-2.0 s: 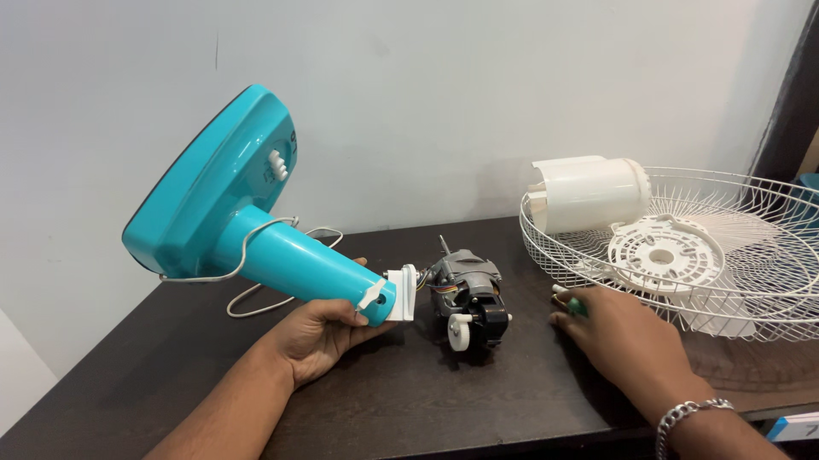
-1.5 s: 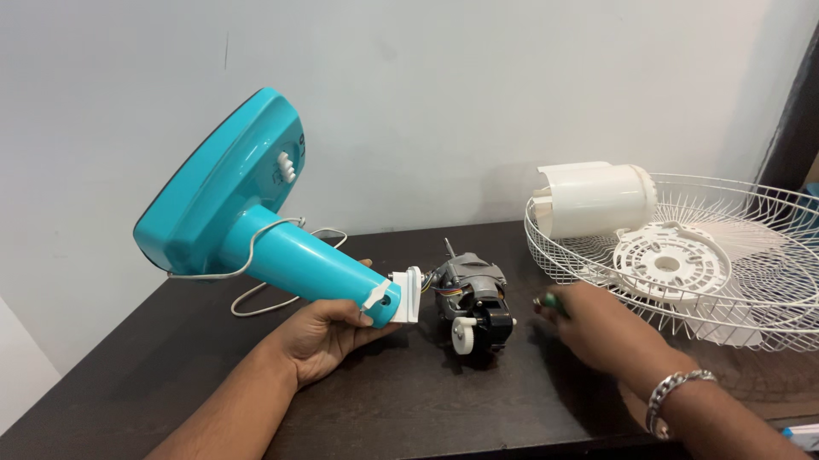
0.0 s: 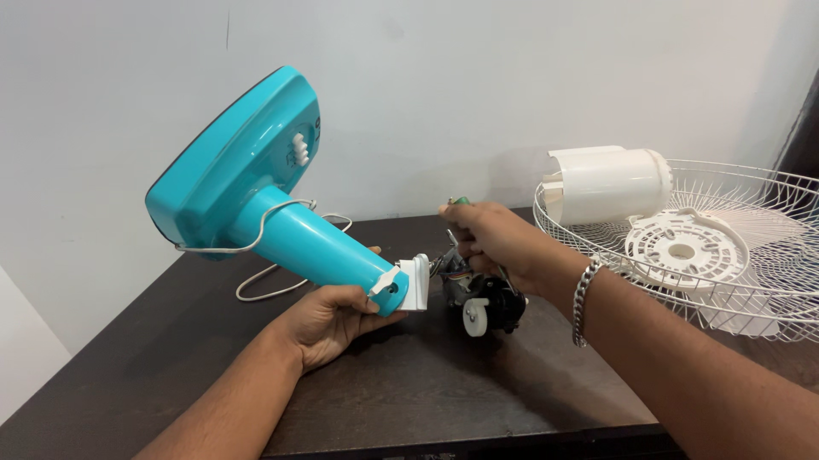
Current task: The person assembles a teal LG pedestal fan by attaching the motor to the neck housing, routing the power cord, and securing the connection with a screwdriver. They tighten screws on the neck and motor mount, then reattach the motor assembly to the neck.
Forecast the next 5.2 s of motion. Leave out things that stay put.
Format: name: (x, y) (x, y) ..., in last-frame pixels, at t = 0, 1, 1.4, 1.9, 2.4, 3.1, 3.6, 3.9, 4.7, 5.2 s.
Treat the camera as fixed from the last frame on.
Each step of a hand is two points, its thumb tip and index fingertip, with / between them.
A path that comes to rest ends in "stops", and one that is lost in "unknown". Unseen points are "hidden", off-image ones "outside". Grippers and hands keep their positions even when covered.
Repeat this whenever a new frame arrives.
green-handled screwdriver: (471, 220) (477, 213) (539, 227) (544, 250) (554, 292) stops
small white plastic pin: (450, 203) (452, 211) (460, 205) (472, 197) (485, 188) (441, 214) (439, 219) hidden hidden hidden
right hand: (444, 204)/(465, 229) (453, 218)/(458, 241) (520, 230)/(538, 244) (523, 269)/(547, 260) (491, 191)/(495, 215) (441, 223)/(450, 241) (443, 212)/(441, 229) (450, 213)/(451, 222) (544, 293)/(576, 329) (541, 294)/(586, 335)

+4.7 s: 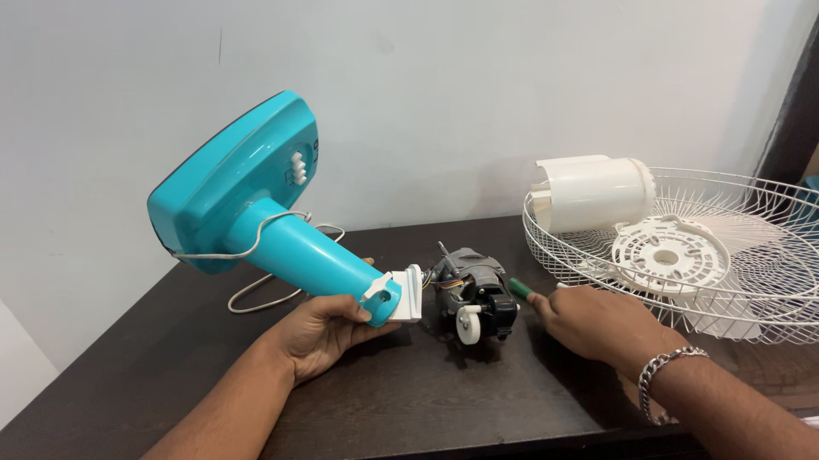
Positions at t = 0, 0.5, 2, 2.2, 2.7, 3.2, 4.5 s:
metal bolt: hidden hidden hidden (515, 248) (404, 264) (395, 287) (386, 296)
right hand: (534, 300)/(566, 335) (531, 301)/(576, 341) (542, 280)/(564, 312) (522, 246)/(522, 254) (415, 282)/(414, 272) (406, 286)/(404, 281) (409, 261)/(413, 253)

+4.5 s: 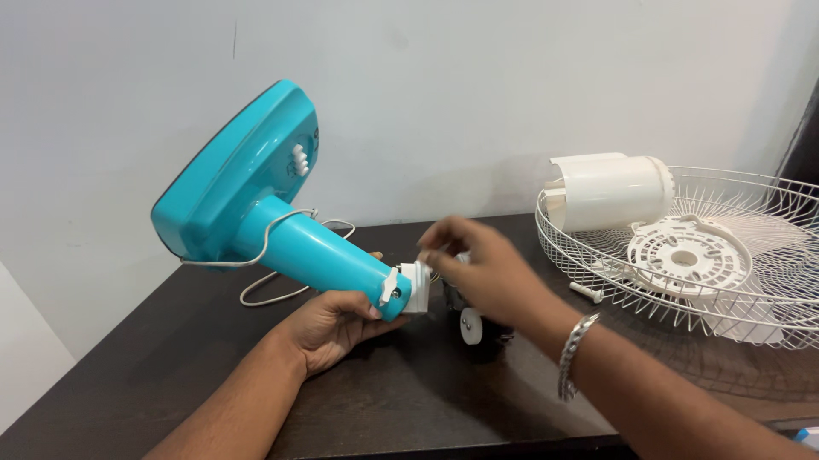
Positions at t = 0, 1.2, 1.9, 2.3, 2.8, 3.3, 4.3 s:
teal fan base with neck: (266, 204) (267, 206) (262, 208) (246, 213) (237, 216) (237, 229) (239, 237)
left hand: (373, 309)/(381, 265) (373, 310)/(380, 264) (379, 309)/(384, 266) (383, 306)/(381, 263) (383, 300)/(376, 258) (389, 294)/(393, 278) (392, 297)/(396, 279)
right hand: (421, 258)/(425, 250) (536, 282)/(533, 273) (400, 301)/(381, 271) (392, 295)/(390, 262) (377, 284)/(386, 260) (391, 290)/(388, 260) (394, 279)/(400, 250)

